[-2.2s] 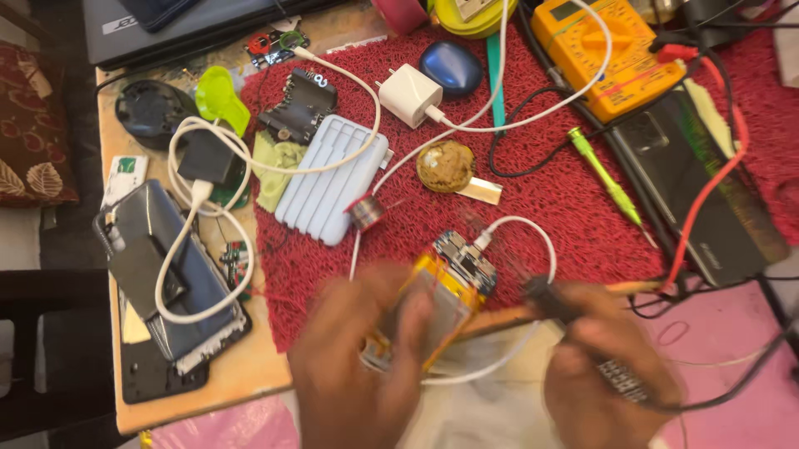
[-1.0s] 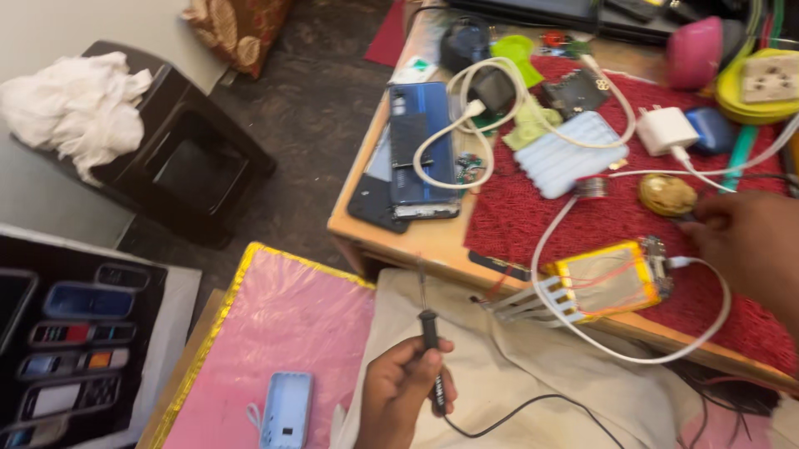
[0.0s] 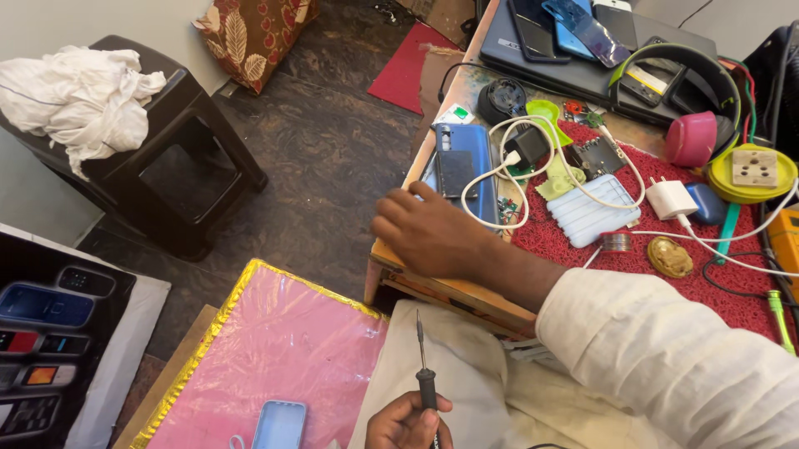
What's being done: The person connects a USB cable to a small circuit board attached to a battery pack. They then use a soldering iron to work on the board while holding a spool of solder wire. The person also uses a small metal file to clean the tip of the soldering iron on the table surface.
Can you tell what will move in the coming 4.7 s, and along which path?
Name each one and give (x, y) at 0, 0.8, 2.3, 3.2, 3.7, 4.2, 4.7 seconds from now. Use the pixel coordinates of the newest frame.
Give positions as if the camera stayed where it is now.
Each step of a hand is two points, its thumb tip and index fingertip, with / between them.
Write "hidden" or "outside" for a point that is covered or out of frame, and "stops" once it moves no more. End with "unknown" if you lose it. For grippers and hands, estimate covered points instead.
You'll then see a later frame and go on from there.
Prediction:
black soldering iron: (427, 387) (441, 370) (449, 391) (447, 386) (453, 387) stops
small flat metal file: hidden (439, 281) (432, 289) (450, 270) (424, 288) (430, 280) (430, 289)
stack of blue and black phone parts: (462, 172) (434, 181) stops
left hand: (436, 411)/(445, 409) (455, 391)/(449, 396) (453, 414)/(452, 439) (444, 404)/(451, 443) (456, 411)/(452, 437) stops
right hand: (390, 244)/(384, 230) (454, 284)/(449, 273) (448, 303)/(437, 278) (457, 284)/(449, 267) (440, 297)/(430, 277) (443, 284)/(436, 269) (437, 288)/(431, 278)

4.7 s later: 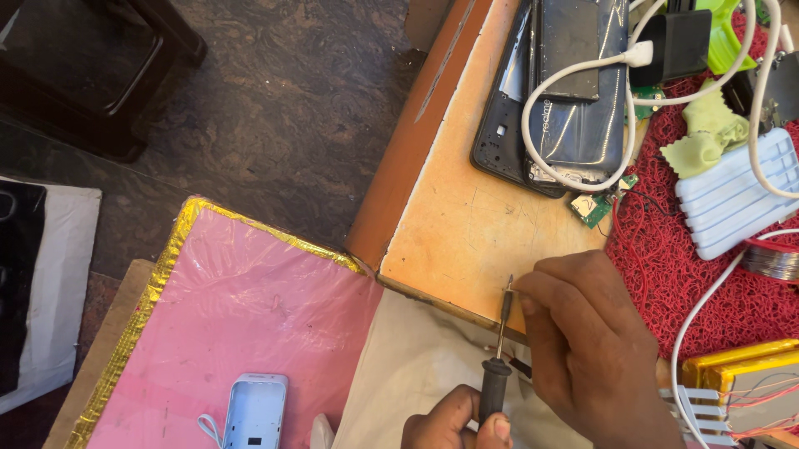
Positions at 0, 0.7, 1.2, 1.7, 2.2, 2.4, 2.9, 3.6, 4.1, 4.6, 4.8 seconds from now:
black soldering iron: (496, 378) (494, 372) (492, 370) (490, 367) (494, 371) (492, 371) (483, 367) (477, 361) (488, 363) stops
small flat metal file: (516, 289) (517, 268) (515, 287) (517, 264) (531, 282) (525, 282) (536, 268) (516, 262) (533, 255) (511, 292) (508, 291)
left hand: (499, 412)/(486, 431) (488, 399)/(490, 439) (481, 397)/(489, 438) (484, 398)/(486, 433) (494, 411)/(483, 428) (493, 409)/(483, 424) (488, 401)/(482, 423) (480, 393)/(479, 424) (487, 402)/(482, 417) (499, 407)/(466, 429) (500, 407)/(464, 430)
right hand: (526, 290)/(526, 278) (533, 282)/(529, 271) (531, 290)/(529, 279) (539, 276)/(538, 262) (547, 284)/(546, 271) (541, 290)/(537, 272) (550, 278)/(551, 266) (533, 278)/(531, 262) (552, 267)/(550, 249) (537, 312)/(524, 288) (543, 321)/(524, 286)

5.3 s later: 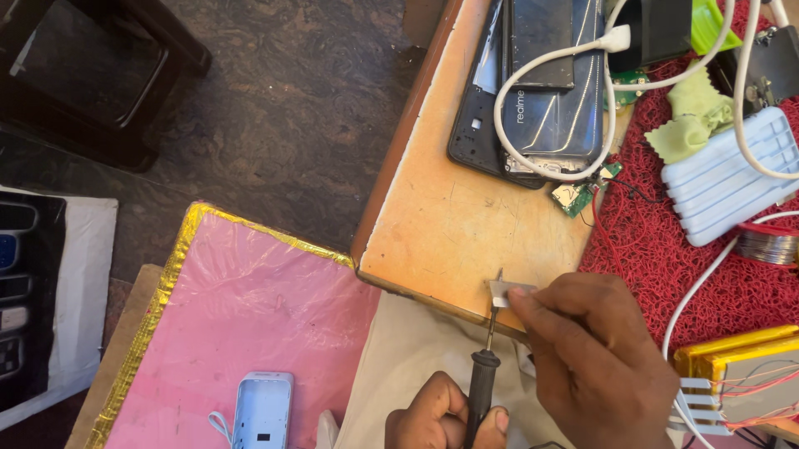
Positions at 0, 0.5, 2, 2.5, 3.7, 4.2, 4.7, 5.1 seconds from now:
black soldering iron: (483, 370) (479, 371) (476, 364) (469, 360) (468, 357) (468, 357) (454, 352) (443, 350)
small flat metal file: (503, 293) (495, 286) (489, 259) (484, 258) (502, 254) (485, 280) (520, 256) (495, 254)
left hand: (492, 414)/(456, 436) (490, 408)/(459, 434) (486, 401)/(488, 409) (482, 395)/(486, 409) (477, 394)/(485, 407) (477, 394)/(485, 409) (468, 388)/(461, 407) (443, 371)/(468, 387)
right hand: (529, 313)/(519, 287) (522, 307)/(508, 281) (514, 275)/(504, 256) (513, 275)/(502, 258) (523, 275)/(514, 254) (507, 286)/(501, 267) (538, 269)/(531, 249) (515, 260)/(515, 242)

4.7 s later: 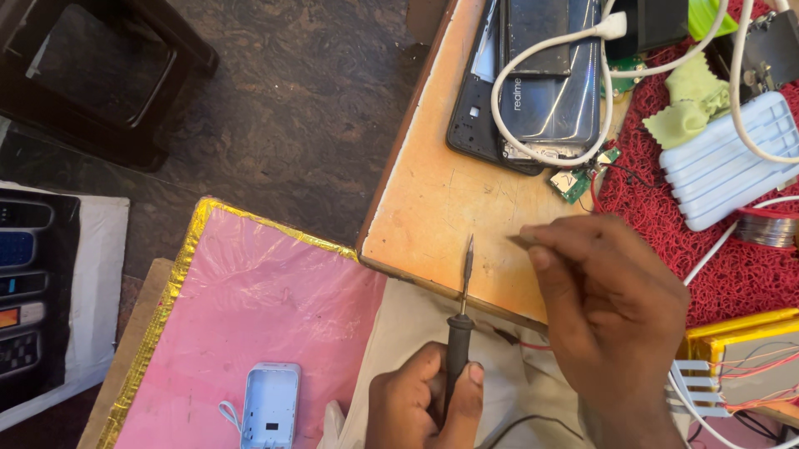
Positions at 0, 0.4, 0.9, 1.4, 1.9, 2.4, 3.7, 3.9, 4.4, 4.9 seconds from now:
black soldering iron: (458, 339) (447, 336) (453, 344) (451, 341) (448, 344) (452, 337) (445, 334) (443, 336) stops
small flat metal file: (519, 241) (494, 239) (473, 239) (475, 248) (490, 217) (491, 218) (484, 230) (489, 214) (493, 224) (505, 221)
left hand: (472, 374)/(465, 393) (446, 356)/(472, 372) (467, 361)/(466, 372) (466, 361)/(472, 370) (463, 361)/(475, 370) (456, 355)/(476, 375) (453, 354)/(470, 369) (451, 353)/(469, 369) (455, 354)/(469, 368) (456, 357)/(460, 358)
right hand: (538, 253)/(530, 233) (515, 245)/(515, 226) (491, 244)/(490, 230) (493, 257)/(486, 245) (514, 235)/(511, 226) (509, 232)/(506, 219) (498, 245)/(495, 233) (499, 232)/(501, 222) (503, 240)/(505, 231) (513, 236)/(517, 231)

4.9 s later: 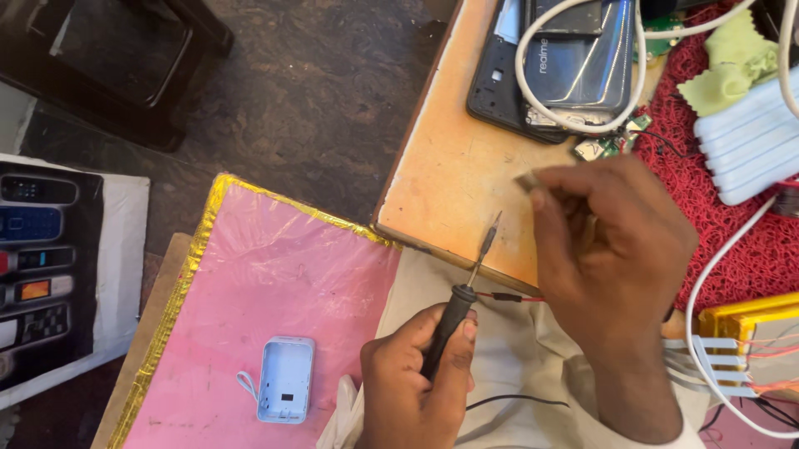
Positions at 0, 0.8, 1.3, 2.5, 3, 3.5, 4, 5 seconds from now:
black soldering iron: (456, 309) (450, 309) (448, 308) (447, 307) (448, 304) (450, 304) (448, 299) (444, 287)
small flat metal file: (526, 182) (515, 194) (504, 200) (508, 192) (509, 186) (507, 188) (501, 195) (504, 187)
left hand: (470, 327)/(475, 328) (461, 328)/(450, 299) (458, 327)/(460, 309) (458, 328)/(450, 289) (458, 326)/(443, 286) (456, 325)/(442, 286) (455, 319)/(438, 278) (449, 304)/(435, 285)
right hand: (534, 199)/(538, 192) (526, 215)/(527, 201) (517, 212)/(516, 193) (526, 210)/(529, 193) (522, 203)/(527, 188) (521, 202)/(525, 183) (519, 205)/(523, 189) (521, 199)/(527, 180)

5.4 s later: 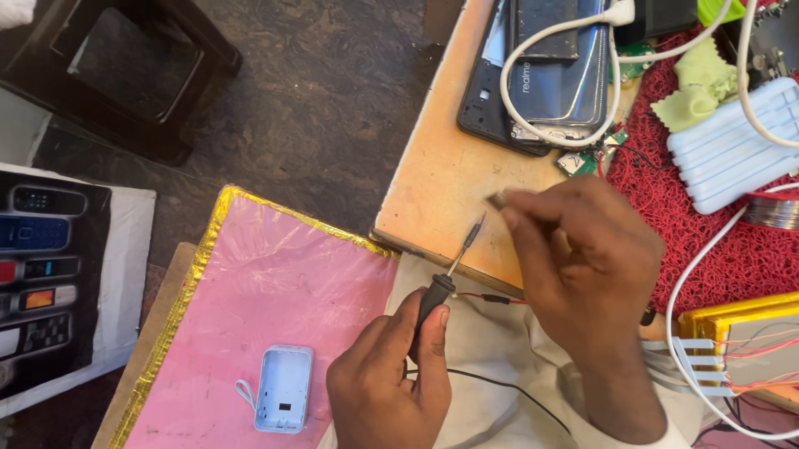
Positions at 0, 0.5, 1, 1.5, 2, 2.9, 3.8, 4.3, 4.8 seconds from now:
black soldering iron: (434, 296) (439, 299) (456, 257) (441, 299) (442, 297) (438, 283) (428, 281) (431, 270) (437, 262)
small flat metal file: (497, 200) (504, 196) (536, 207) (520, 203) (505, 196) (514, 176) (504, 174) (502, 172) (503, 192)
left hand: (439, 313)/(423, 290) (446, 314)/(433, 291) (457, 270)/(446, 250) (448, 314)/(436, 302) (452, 311)/(439, 292) (447, 300)/(434, 272) (431, 299)/(422, 278) (423, 293)/(418, 312) (426, 282)/(419, 290)
right hand: (507, 216)/(507, 198) (518, 210)/(521, 193) (555, 213)/(556, 203) (534, 215)/(534, 206) (521, 201)/(525, 194) (522, 188)/(527, 179) (513, 185)/(519, 175) (513, 184)/(519, 174) (523, 201)/(526, 188)

